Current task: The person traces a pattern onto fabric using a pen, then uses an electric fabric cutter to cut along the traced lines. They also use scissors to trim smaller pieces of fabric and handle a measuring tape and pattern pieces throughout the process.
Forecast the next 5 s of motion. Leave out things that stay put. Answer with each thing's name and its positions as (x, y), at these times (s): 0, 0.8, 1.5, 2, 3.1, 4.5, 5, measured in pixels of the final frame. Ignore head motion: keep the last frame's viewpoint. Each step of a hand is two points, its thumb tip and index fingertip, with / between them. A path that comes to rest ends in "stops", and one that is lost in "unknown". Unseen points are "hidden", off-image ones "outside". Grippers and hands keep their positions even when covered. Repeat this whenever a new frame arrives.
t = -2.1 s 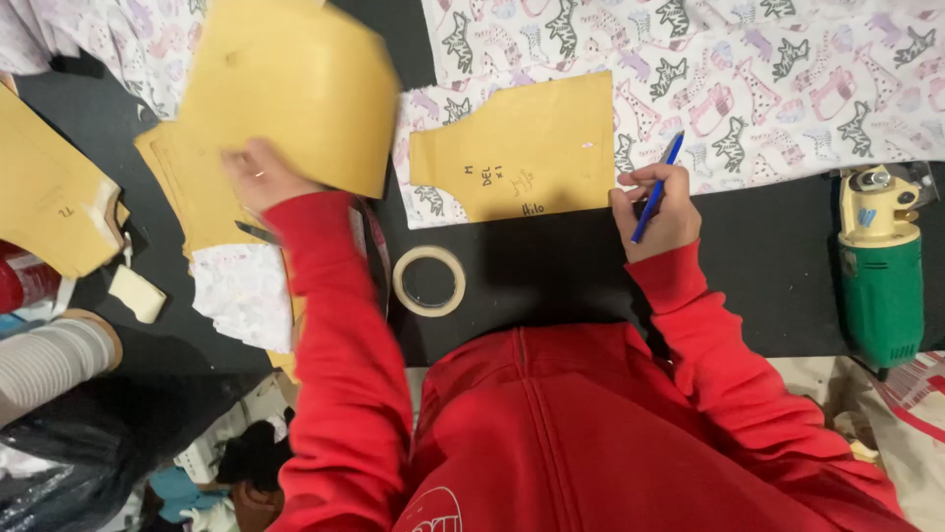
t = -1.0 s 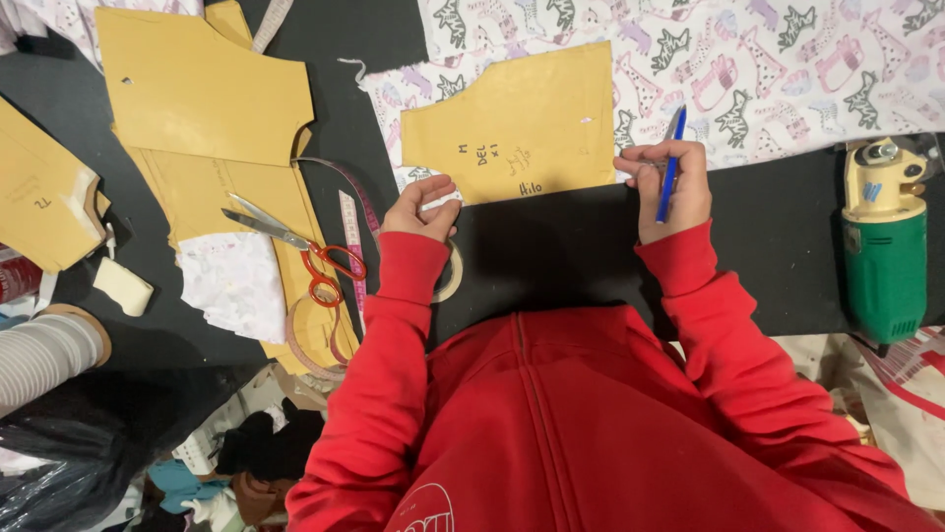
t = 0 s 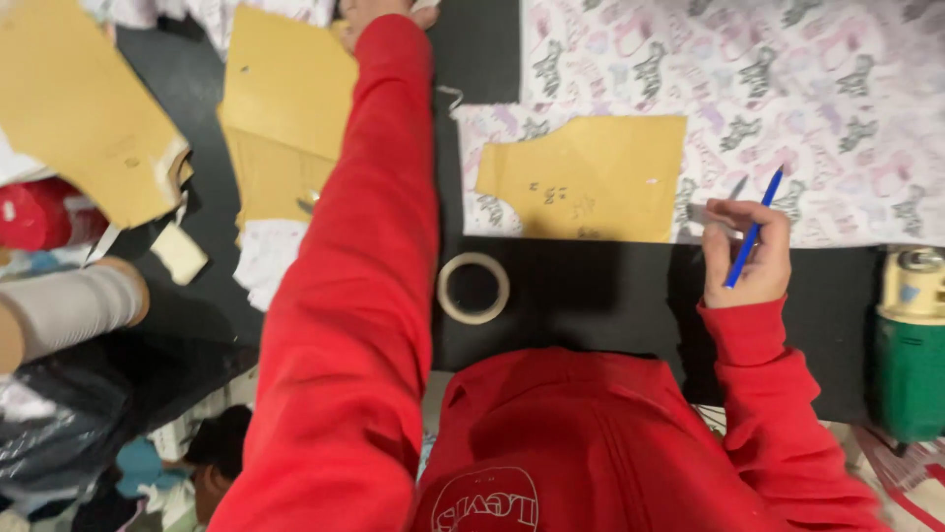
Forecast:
yellow pattern piece marked M DEL x1: (591, 180) (591, 180) (591, 180) (591, 180) (601, 169) (602, 162) (586, 167)
blue pen: (754, 226) (796, 200) (795, 192) (771, 210) (747, 233) (815, 177) (720, 252)
pink measuring tape: (429, 213) (429, 179) (424, 176) (411, 182) (395, 185) stops
left hand: (418, 5)/outside (654, 179)/(646, 168) (658, 175)/(655, 167) (638, 181)/(674, 172) (615, 224)/(638, 180) (660, 239)/(684, 159) (653, 241)/(665, 166)
right hand: (714, 227)/(733, 214) (719, 187)/(743, 180) (719, 175)/(745, 175) (734, 193)/(737, 173) (696, 224)/(691, 215) (773, 164)/(776, 150) (696, 238)/(697, 228)

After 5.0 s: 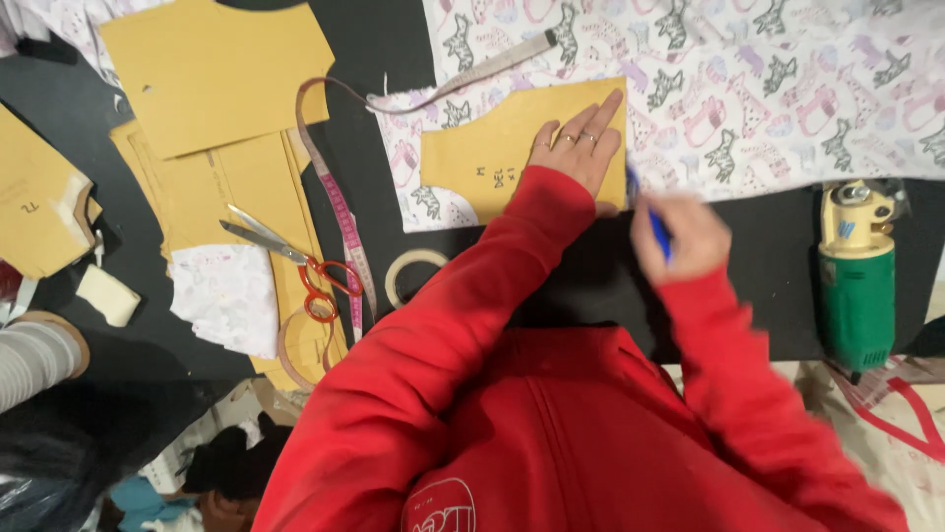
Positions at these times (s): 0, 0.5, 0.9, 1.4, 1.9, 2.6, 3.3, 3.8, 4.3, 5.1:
yellow pattern piece marked M DEL x1: (524, 148) (540, 116) (582, 180) (772, 234) (677, 334) outside hidden hidden hidden hidden
yellow bodice pattern piece: (216, 77) (216, 77) (127, 53) outside (626, 336) outside hidden hidden hidden hidden
blue pen: (651, 219) (726, 246) (740, 219) stops
pink measuring tape: (334, 199) (334, 199) (334, 199) (334, 199) (334, 199) (334, 199) (334, 199) (316, 165) (333, 207) (333, 207)
green electric fabric cutter: (858, 273) (858, 273) (858, 273) (858, 273) (858, 273) (858, 273) (844, 387) (922, 312) (672, 315) (651, 279)
left hand: (609, 215)/(611, 137) (604, 161)/(616, 140) (307, 94)/(298, 82) outside (621, 371)/(631, 355) (702, 522)/(741, 488) (552, 305)/(548, 273) (443, 48)/(427, 3) (546, 169)/(547, 126) (624, 209)/(641, 190)
right hand: (645, 206)/(645, 196) (714, 234)/(783, 212) (625, 192)/(641, 166) (714, 305)/(732, 262) (694, 381)/(700, 342) outside (818, 365)/(895, 368) (905, 283)/outside (683, 306)/(721, 272) (672, 276)/(705, 242)

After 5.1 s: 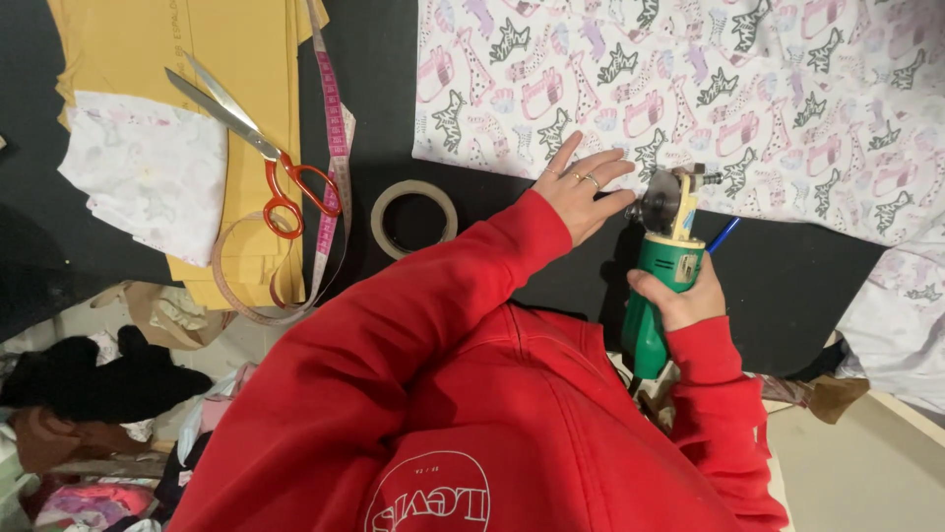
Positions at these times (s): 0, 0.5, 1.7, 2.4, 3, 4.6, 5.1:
green electric fabric cutter: (667, 266) (686, 228) (729, 116) (807, 44) (800, 23) outside hidden
left hand: (605, 209)/(627, 195) (606, 207)/(628, 194) (610, 204)/(630, 192) (614, 203)/(640, 182) (619, 201)/(643, 181) (619, 198)/(639, 173) (626, 190)/(648, 162)
right hand: (635, 275)/(662, 252) (654, 235)/(677, 213) (702, 134)/(712, 118) (836, 113)/(819, 47) (830, 92)/(818, 19) (765, 4)/outside unknown

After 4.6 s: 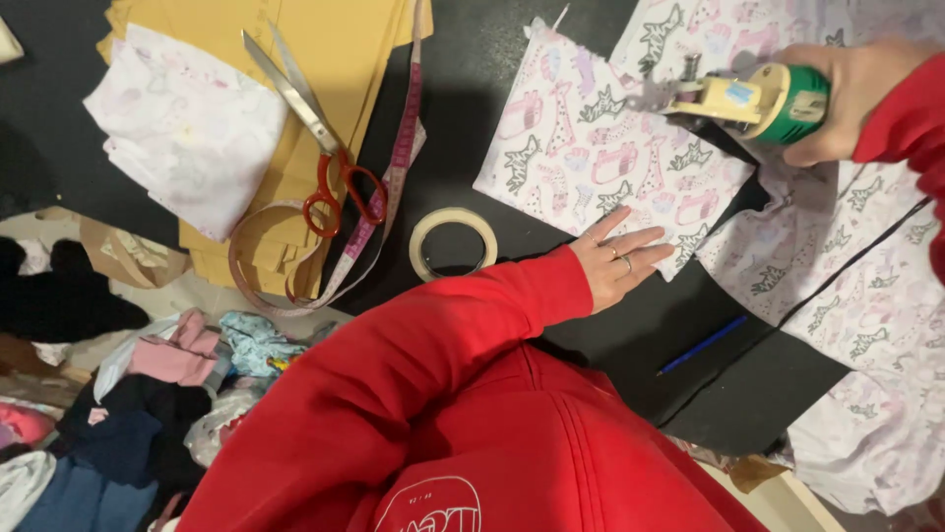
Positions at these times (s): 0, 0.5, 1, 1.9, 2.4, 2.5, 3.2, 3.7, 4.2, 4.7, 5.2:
green electric fabric cutter: (765, 103) hidden hidden (629, 85) (591, 76) (584, 70) (565, 89) (842, 333) (624, 321) (618, 295) (629, 281)
printed fabric bodice piece: (613, 160) (613, 160) (613, 160) (613, 160) (613, 160) (613, 160) (613, 160) (643, 196) (651, 200) (643, 195) (654, 201)
left hand: (623, 282)/(648, 266) (631, 277)/(658, 259) (628, 278)/(654, 259) (621, 270)/(645, 252) (620, 268)/(639, 250) (619, 267)/(638, 250) (622, 268)/(639, 247) (675, 308)/(713, 293) (545, 252)/(563, 236) stops

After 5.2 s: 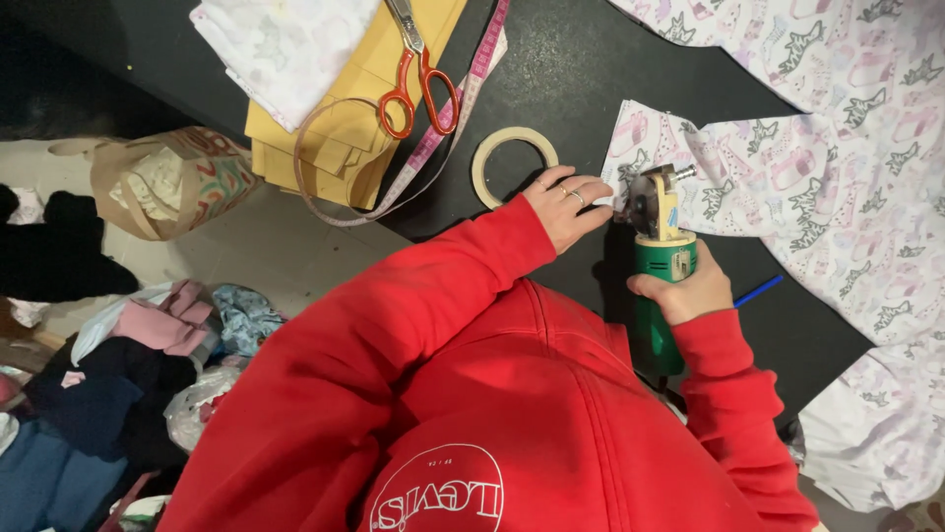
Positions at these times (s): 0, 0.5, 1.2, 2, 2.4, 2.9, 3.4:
green electric fabric cutter: (663, 259) (672, 226) (631, 270) (623, 252) (637, 231) (663, 188) (780, 327)
printed fabric bodice piece: (709, 170) (708, 164) (703, 185) (699, 191) (705, 189) (732, 190) (732, 190)
small printed fabric scrap: hidden hidden hidden (600, 184) (610, 172) (612, 169) (630, 131)
left hand: (584, 220)/(604, 211) (583, 219)/(600, 210) (578, 201)/(590, 195) (571, 219)/(581, 207) (572, 219)/(580, 209) (577, 222)/(579, 209) (648, 123)/(637, 111)
right hand: (635, 279)/(669, 247) (654, 258)/(683, 218) (604, 282)/(637, 263) (600, 249)/(624, 251) (616, 224)/(634, 226) (636, 207)/(658, 194) (731, 324)/(768, 306)

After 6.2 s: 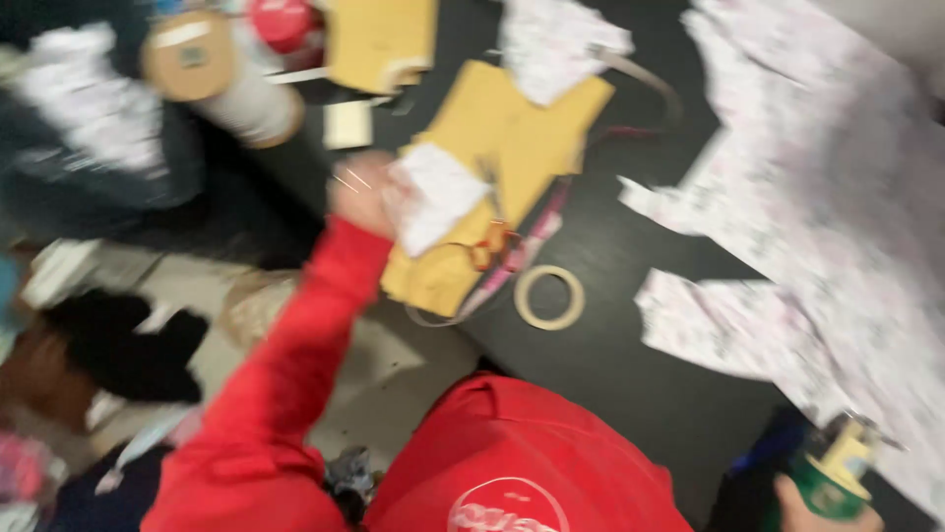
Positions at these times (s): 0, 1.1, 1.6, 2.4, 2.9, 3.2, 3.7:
printed fabric bodice piece: (716, 325) (692, 306) stops
left hand: (402, 189)/(381, 173) (602, 268)/(597, 255) (605, 263)/(601, 245) (613, 264)/(606, 253) (609, 255)/(605, 241) (616, 257)/(610, 240) (611, 252)/(606, 243)

